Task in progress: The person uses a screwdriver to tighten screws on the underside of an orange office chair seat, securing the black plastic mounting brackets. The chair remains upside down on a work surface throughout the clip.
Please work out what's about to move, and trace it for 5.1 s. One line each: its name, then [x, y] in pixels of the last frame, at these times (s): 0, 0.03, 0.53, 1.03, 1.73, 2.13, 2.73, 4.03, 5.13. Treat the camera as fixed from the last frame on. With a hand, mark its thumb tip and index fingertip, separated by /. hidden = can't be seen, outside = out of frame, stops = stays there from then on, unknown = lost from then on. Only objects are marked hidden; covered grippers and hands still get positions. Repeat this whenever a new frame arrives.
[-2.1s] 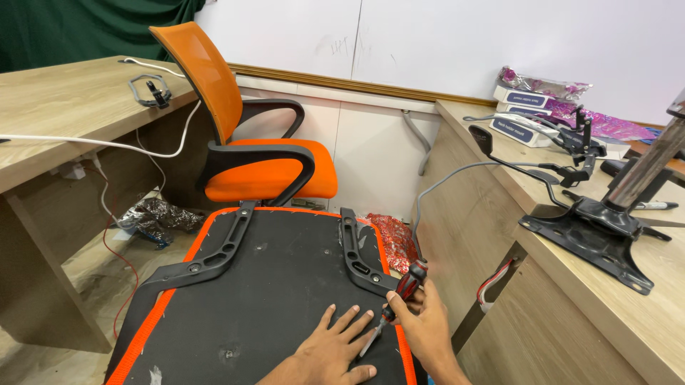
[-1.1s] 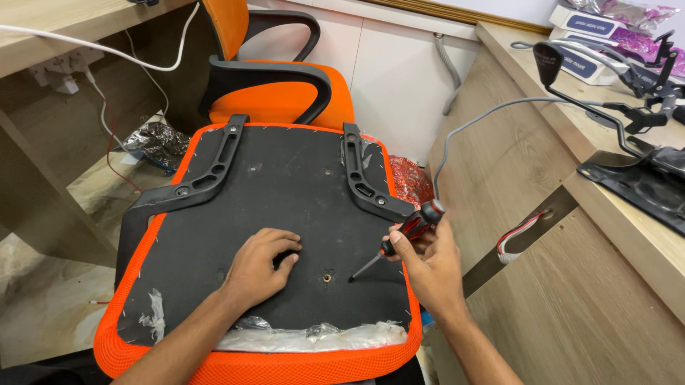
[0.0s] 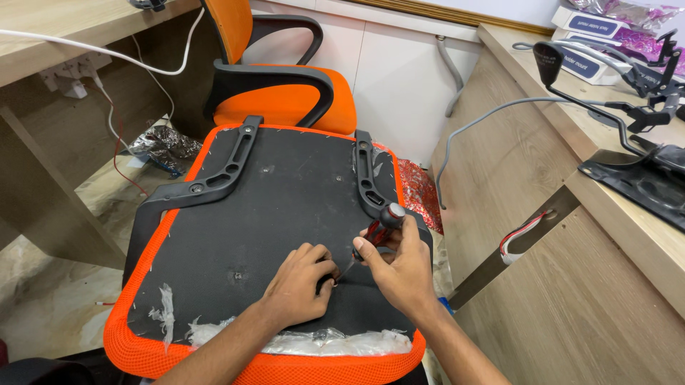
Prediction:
red and black screwdriver: [375, 235] [375, 235] [459, 209] [377, 188] [379, 199] [382, 203] [386, 223] [371, 215] [359, 213]
left hand: [330, 284]/[334, 280] [330, 284]/[334, 280] [341, 246]/[346, 244] [352, 216]/[361, 202] [355, 207]/[365, 204] [361, 213]/[364, 206] [336, 274]/[341, 263] [320, 262]/[328, 254] [327, 265]/[329, 258]
right hand: [361, 240]/[381, 219] [362, 239]/[382, 217] [456, 196]/[473, 193] [369, 201]/[382, 189] [371, 208]/[381, 196] [374, 214]/[384, 201] [379, 216]/[380, 211] [359, 218]/[373, 194] [345, 227]/[354, 207]

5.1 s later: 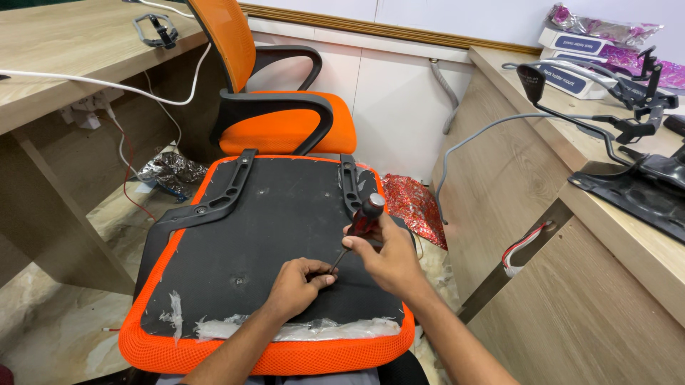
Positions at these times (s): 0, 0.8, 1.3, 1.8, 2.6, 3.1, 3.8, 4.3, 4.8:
right hand: [348, 239]/[356, 221] [342, 242]/[352, 223] [335, 237]/[339, 218] [337, 244]/[361, 235] [349, 243]/[357, 221] [347, 244]/[355, 222] [352, 238]/[361, 214] [343, 242]/[357, 224] [329, 244]/[345, 228]

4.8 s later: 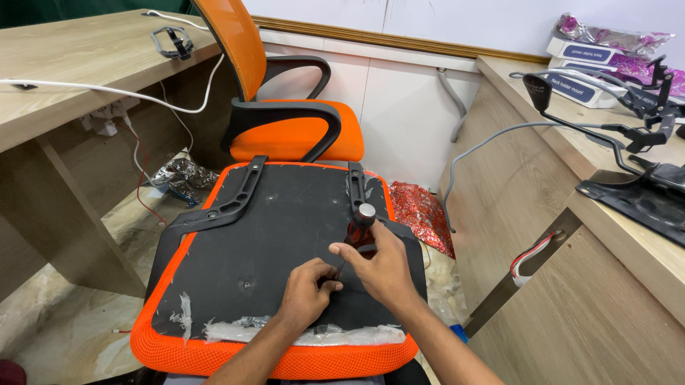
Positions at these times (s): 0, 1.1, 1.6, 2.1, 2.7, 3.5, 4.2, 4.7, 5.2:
left hand: [339, 283]/[337, 278] [342, 284]/[340, 277] [332, 284]/[342, 273] [324, 293]/[335, 272] [324, 284]/[335, 271] [340, 276]/[338, 274] [330, 271]/[340, 261] [333, 274]/[342, 267] [338, 269]/[346, 261]
right hand: [335, 249]/[351, 234] [342, 245]/[361, 231] [347, 246]/[367, 232] [359, 250]/[362, 216] [342, 249]/[359, 232] [332, 248]/[346, 234] [334, 254]/[342, 231] [332, 254]/[341, 235] [338, 255]/[343, 239]

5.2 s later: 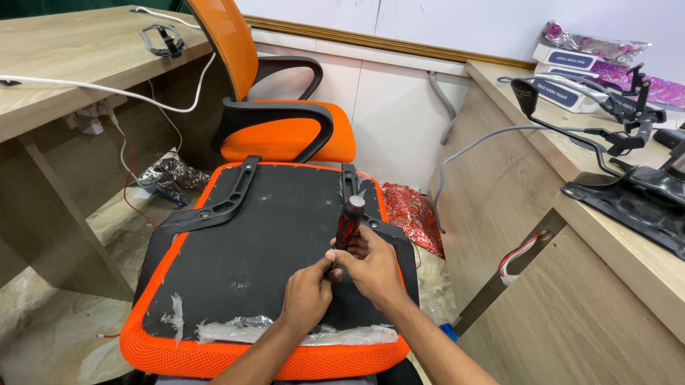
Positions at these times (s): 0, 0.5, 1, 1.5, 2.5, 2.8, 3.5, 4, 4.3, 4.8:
red and black screwdriver: [347, 227] [348, 224] [342, 227] [343, 216] [354, 231] [359, 230] [352, 235] [359, 234] [354, 234] [352, 227]
left hand: [331, 268]/[339, 260] [334, 276]/[334, 270] [327, 276]/[336, 271] [332, 285]/[331, 282] [339, 288]/[330, 281] [331, 285]/[331, 274] [333, 287]/[329, 280] [326, 285]/[336, 274] [339, 287]/[330, 281] [328, 284]/[336, 275]
right hand: [331, 255]/[337, 239] [329, 252]/[340, 242] [334, 251]/[332, 234] [331, 245]/[335, 226] [340, 255]/[340, 224] [339, 252]/[346, 233] [336, 259]/[338, 231] [332, 252]/[348, 242] [337, 257]/[335, 227] [339, 251]/[337, 227]

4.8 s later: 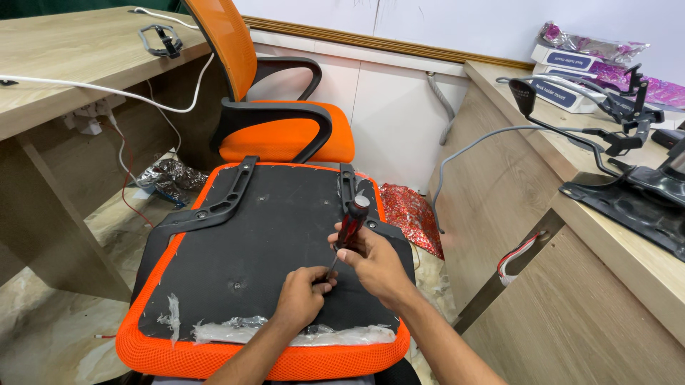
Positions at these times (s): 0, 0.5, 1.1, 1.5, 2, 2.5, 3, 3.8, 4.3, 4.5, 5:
left hand: [326, 285]/[334, 275] [334, 289]/[327, 284] [338, 292]/[327, 285] [319, 286]/[329, 281] [327, 285]/[325, 278] [333, 282]/[335, 267] [326, 286]/[332, 281] stops

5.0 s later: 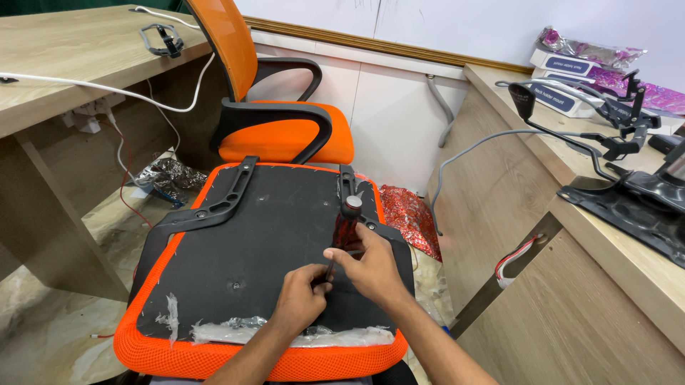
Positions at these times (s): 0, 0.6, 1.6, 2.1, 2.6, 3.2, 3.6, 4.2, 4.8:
left hand: [325, 283]/[333, 273] [327, 286]/[332, 277] [326, 283]/[330, 278] [330, 267]/[331, 265] [336, 267]/[334, 268] [340, 269]/[335, 270] [336, 272]/[330, 273] [334, 278]/[329, 274] [330, 278]/[329, 274]
right hand: [327, 253]/[341, 241] [326, 253]/[334, 237] [323, 252]/[321, 225] [337, 247]/[338, 221] [332, 252]/[341, 239] [342, 253]/[347, 234] [346, 252]/[345, 221] [339, 251]/[340, 225] [338, 254]/[334, 227]

